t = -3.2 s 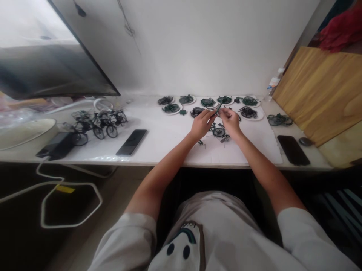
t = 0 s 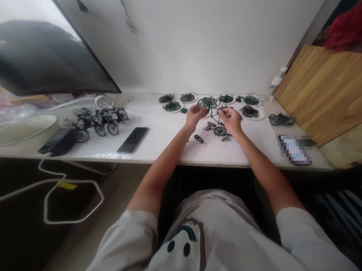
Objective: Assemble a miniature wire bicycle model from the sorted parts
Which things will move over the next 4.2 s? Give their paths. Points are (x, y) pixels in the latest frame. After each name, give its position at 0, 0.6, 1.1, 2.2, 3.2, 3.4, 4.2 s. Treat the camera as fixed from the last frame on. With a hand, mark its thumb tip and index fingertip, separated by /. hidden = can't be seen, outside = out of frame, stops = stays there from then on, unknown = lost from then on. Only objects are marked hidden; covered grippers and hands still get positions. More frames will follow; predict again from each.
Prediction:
dark green miniature bicycle frame: (213, 113) (213, 114) (207, 116) (206, 116) (206, 116) (205, 115) (207, 124)
thin mini screwdriver: (209, 127) (209, 127) (209, 127) (209, 127) (210, 127) (210, 126) (214, 115)
left hand: (207, 108)/(202, 106) (213, 111)/(211, 111) (208, 108)/(207, 109) (208, 106)/(207, 113) (207, 106)/(206, 113) (207, 106)/(206, 113) (206, 115)/(203, 120)
right hand: (218, 110)/(221, 115) (213, 115)/(216, 114) (223, 107)/(218, 112) (213, 129)/(213, 126) (211, 130)/(212, 130) (212, 128)/(212, 128) (216, 112)/(221, 117)

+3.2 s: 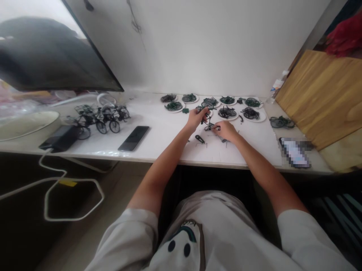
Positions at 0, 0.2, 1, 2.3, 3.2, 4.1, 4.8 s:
dark green miniature bicycle frame: (208, 117) (207, 116) (209, 125) (213, 130) stops
thin mini screwdriver: (211, 127) (212, 127) (215, 116) (218, 117) (219, 117) (223, 113) (219, 116)
left hand: (209, 106)/(208, 114) (209, 106)/(208, 114) (208, 116)/(204, 121) (215, 123)/(214, 123) (215, 124)/(216, 127) (215, 121)/(215, 124) (214, 115)/(212, 121)
right hand: (212, 130)/(213, 131) (214, 129)/(214, 129) (218, 113)/(222, 118) (219, 111)/(222, 117) (218, 111)/(221, 118) (222, 112)/(223, 116) (214, 118)/(215, 120)

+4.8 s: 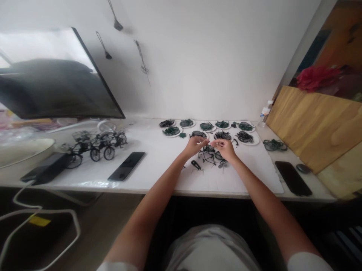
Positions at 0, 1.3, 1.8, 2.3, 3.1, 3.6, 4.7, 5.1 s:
thin mini screwdriver: (214, 142) (198, 143) (199, 143) (200, 143) (208, 134) stops
left hand: (210, 140)/(208, 145) (194, 133)/(194, 136) (196, 134)/(195, 138) (197, 135)/(197, 137) (208, 142)/(205, 141) (208, 141)/(206, 140) (207, 141)/(205, 147) (205, 141)/(204, 146)
right hand: (210, 143)/(211, 144) (199, 149)/(197, 152) (197, 153)/(196, 155) (197, 151)/(195, 153) (204, 133)/(205, 134) (203, 134)/(205, 136) (202, 136)/(204, 138) (201, 137)/(203, 138)

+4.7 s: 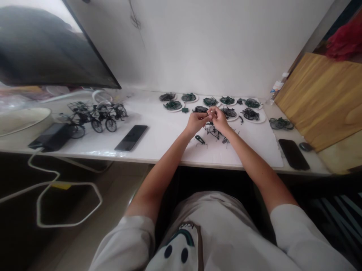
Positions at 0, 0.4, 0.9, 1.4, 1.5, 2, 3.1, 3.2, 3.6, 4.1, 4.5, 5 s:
left hand: (213, 116)/(209, 122) (210, 116)/(208, 122) (208, 114)/(209, 120) (206, 112)/(208, 117) (205, 111)/(208, 114) (205, 112)/(207, 113) (204, 113)/(205, 118) (206, 113)/(206, 118) (206, 113)/(206, 119) (205, 114)/(205, 120) stops

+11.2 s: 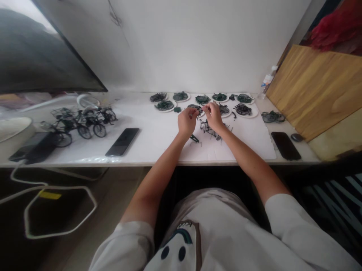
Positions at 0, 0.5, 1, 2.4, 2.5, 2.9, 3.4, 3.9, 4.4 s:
right hand: (203, 106)/(205, 110) (204, 105)/(206, 110) (203, 105)/(208, 114) (200, 109)/(204, 113) (200, 109)/(203, 113) (201, 109)/(203, 114) (199, 110)/(203, 116) (200, 111)/(203, 118) (200, 111)/(203, 113)

